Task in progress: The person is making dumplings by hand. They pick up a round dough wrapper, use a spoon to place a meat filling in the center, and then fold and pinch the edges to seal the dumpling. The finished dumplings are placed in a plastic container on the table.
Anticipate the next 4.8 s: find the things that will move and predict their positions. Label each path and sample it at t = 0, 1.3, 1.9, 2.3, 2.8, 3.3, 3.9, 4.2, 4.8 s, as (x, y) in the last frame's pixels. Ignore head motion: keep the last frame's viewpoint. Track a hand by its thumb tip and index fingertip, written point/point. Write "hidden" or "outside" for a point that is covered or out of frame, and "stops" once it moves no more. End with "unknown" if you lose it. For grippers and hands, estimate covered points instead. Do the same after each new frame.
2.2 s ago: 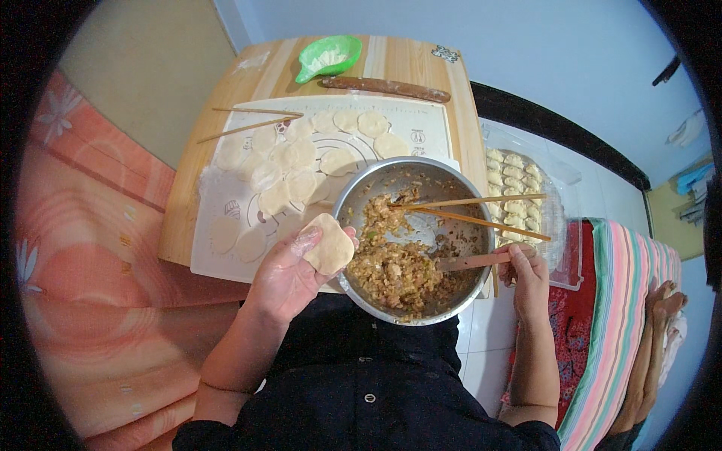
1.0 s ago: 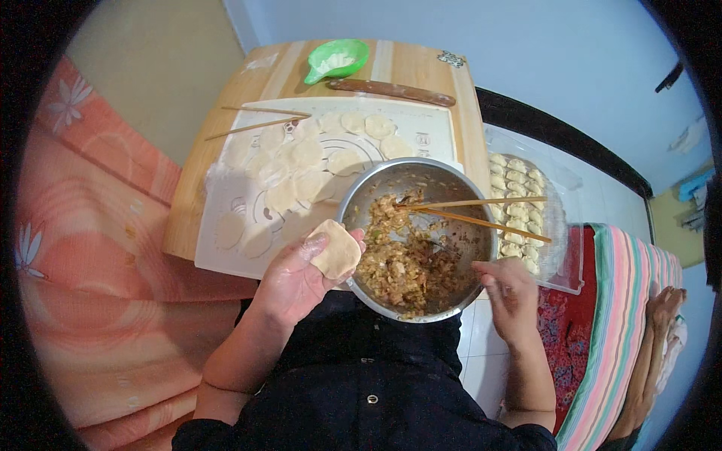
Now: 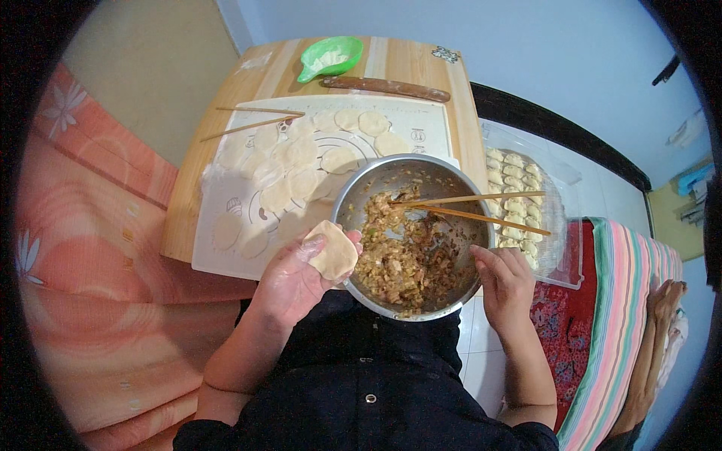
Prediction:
metal spoon: (463, 242) (464, 280) (480, 268) (448, 279) (463, 274) (469, 271) (452, 282) (467, 284) (460, 272)
round dough wrapper: (332, 251) (335, 256) (400, 278) (392, 276) (394, 278) (362, 264) stops
left hand: (316, 238)/(338, 229) (321, 243)/(345, 232) (374, 248)/(409, 250) (365, 239)/(411, 250) (369, 240)/(415, 252) (332, 234)/(373, 238) stops
right hand: (481, 261)/(478, 253) (510, 250)/(493, 262) (547, 266)/(522, 265) (526, 315)/(511, 302) (540, 294)/(527, 286) (519, 273)/(508, 273) (506, 264)/(490, 270) (511, 271)/(497, 276) (517, 253)/(501, 259)

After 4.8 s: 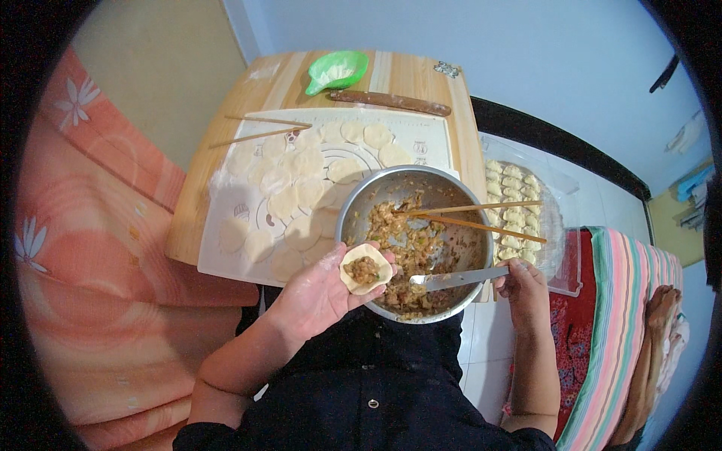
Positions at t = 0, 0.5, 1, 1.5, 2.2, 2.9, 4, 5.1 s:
metal spoon: (460, 278) (462, 281) (437, 291) (448, 274) (471, 281) (456, 291) (466, 284) (472, 267)
round dough wrapper: (365, 269) (359, 263) (358, 263) (352, 263) (362, 269) (361, 268) (361, 271) (374, 276)
left hand: (338, 241)/(377, 246) (331, 237)/(370, 238) (331, 237)/(370, 241) (325, 237)/(363, 239) (337, 242)/(374, 247) (334, 240)/(372, 246) (334, 243)/(372, 246) (347, 249)/(384, 254)
right hand: (516, 259)/(500, 266) (512, 275)/(496, 276) (488, 281)/(471, 283) (508, 258)/(492, 263) (524, 286)/(510, 284) (511, 265)/(496, 273) (508, 276)/(493, 278) (539, 256)/(521, 259)

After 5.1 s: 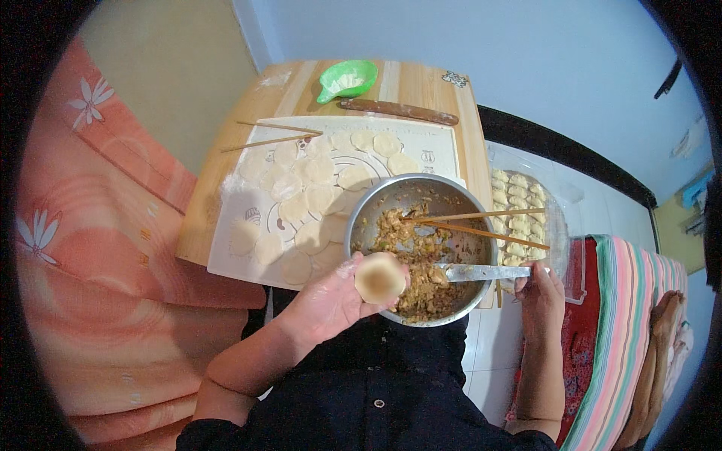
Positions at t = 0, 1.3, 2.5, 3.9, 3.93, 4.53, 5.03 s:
round dough wrapper: (380, 280) (388, 277) (420, 305) (398, 306) (398, 307) (399, 313) (402, 325)
left hand: (354, 253)/(390, 259) (366, 248)/(402, 252) (409, 306)/(425, 278) (393, 326)/(402, 283) (394, 327)/(403, 284) (398, 333)/(406, 293) (404, 342)/(408, 309)
right hand: (542, 261)/(525, 265) (491, 294)/(492, 280) (430, 312)/(434, 305) (428, 321)/(435, 296) (429, 321)/(436, 296) (430, 323)/(435, 302) (428, 327)/(429, 307)

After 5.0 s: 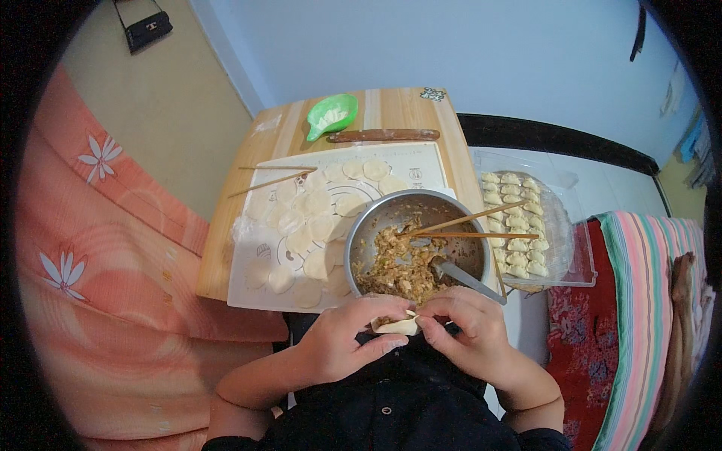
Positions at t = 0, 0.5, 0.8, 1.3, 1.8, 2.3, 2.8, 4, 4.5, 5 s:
round dough wrapper: (397, 325) (400, 323) (402, 323) (404, 299) (403, 305) (410, 305) (415, 310) (417, 312) (417, 304) (410, 302)
left hand: (401, 340)/(401, 310) (402, 340)/(403, 313) (403, 340)/(406, 318) (411, 321)/(417, 288) (413, 326)/(417, 299) (416, 322)/(419, 291) (419, 324)/(428, 297) (414, 312)/(422, 296) (412, 305)/(423, 281) (407, 295)/(417, 274)
right hand: (422, 325)/(419, 305) (424, 325)/(422, 304) (425, 324)/(422, 307) (426, 316)/(427, 296) (425, 317)/(423, 306) (425, 319)/(420, 303) (428, 317)/(428, 301) (427, 305)/(430, 282) (426, 291)/(424, 267) (422, 285)/(415, 260)

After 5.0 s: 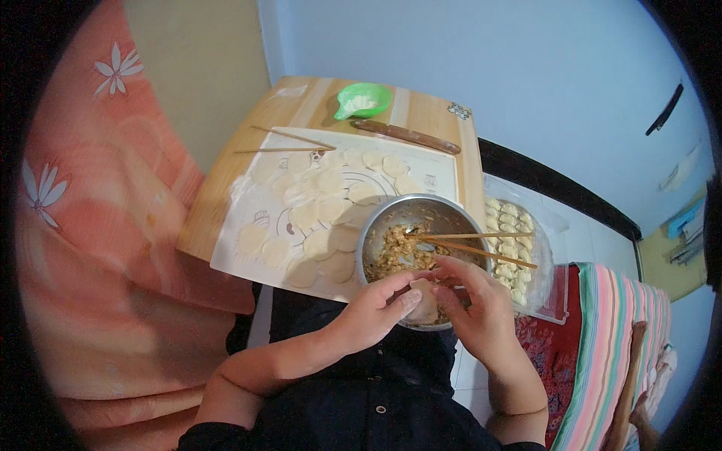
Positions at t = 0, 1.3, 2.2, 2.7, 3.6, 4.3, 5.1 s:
round dough wrapper: (422, 301) (427, 294) (421, 288) (421, 286) (431, 299) (507, 336) (527, 315)
left hand: (418, 294)/(428, 276) (419, 296)/(429, 266) (420, 294)/(430, 263) (423, 295)/(432, 268) (411, 261)/(441, 266) (462, 326)/(459, 307) (352, 255)/(355, 233)
right hand: (440, 287)/(441, 262) (444, 294)/(447, 273) (444, 292)/(453, 270) (444, 293)/(457, 273) (434, 316)/(448, 271) (496, 346)/(494, 332) (526, 306)/(525, 301)

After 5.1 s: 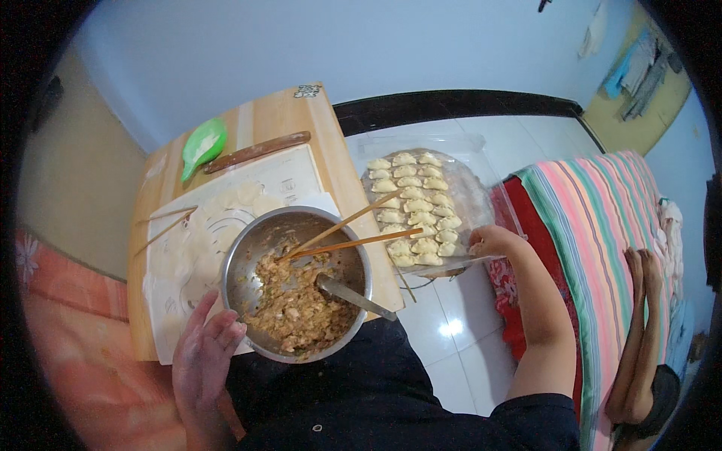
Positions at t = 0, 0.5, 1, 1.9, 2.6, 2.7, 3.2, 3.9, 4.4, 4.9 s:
metal spoon: (354, 298) (354, 298) (354, 298) (354, 298) (364, 289) stops
round dough wrapper: (461, 278) (473, 256) stops
round dough wrapper: hidden hidden hidden (236, 303) (237, 321) (237, 319) (219, 321) (293, 335) (255, 311) (221, 299)
left hand: (199, 328)/(214, 295) (181, 302)/(182, 291) (219, 255)/(228, 246) (215, 293)/(221, 280) (217, 313)/(242, 292) (218, 312)/(242, 289) (205, 316)/(223, 291) (270, 350)/(248, 292) (251, 310)/(272, 291) (201, 307)/(217, 289)
right hand: (476, 252)/(475, 246) (498, 231)/(503, 234) (488, 280)/(488, 266) (248, 297)/(239, 299) (345, 325)/(346, 308) (355, 348)/(346, 339) (406, 326)/(401, 320) (307, 310)/(286, 305) (277, 318)/(260, 276) (405, 321)/(400, 282)

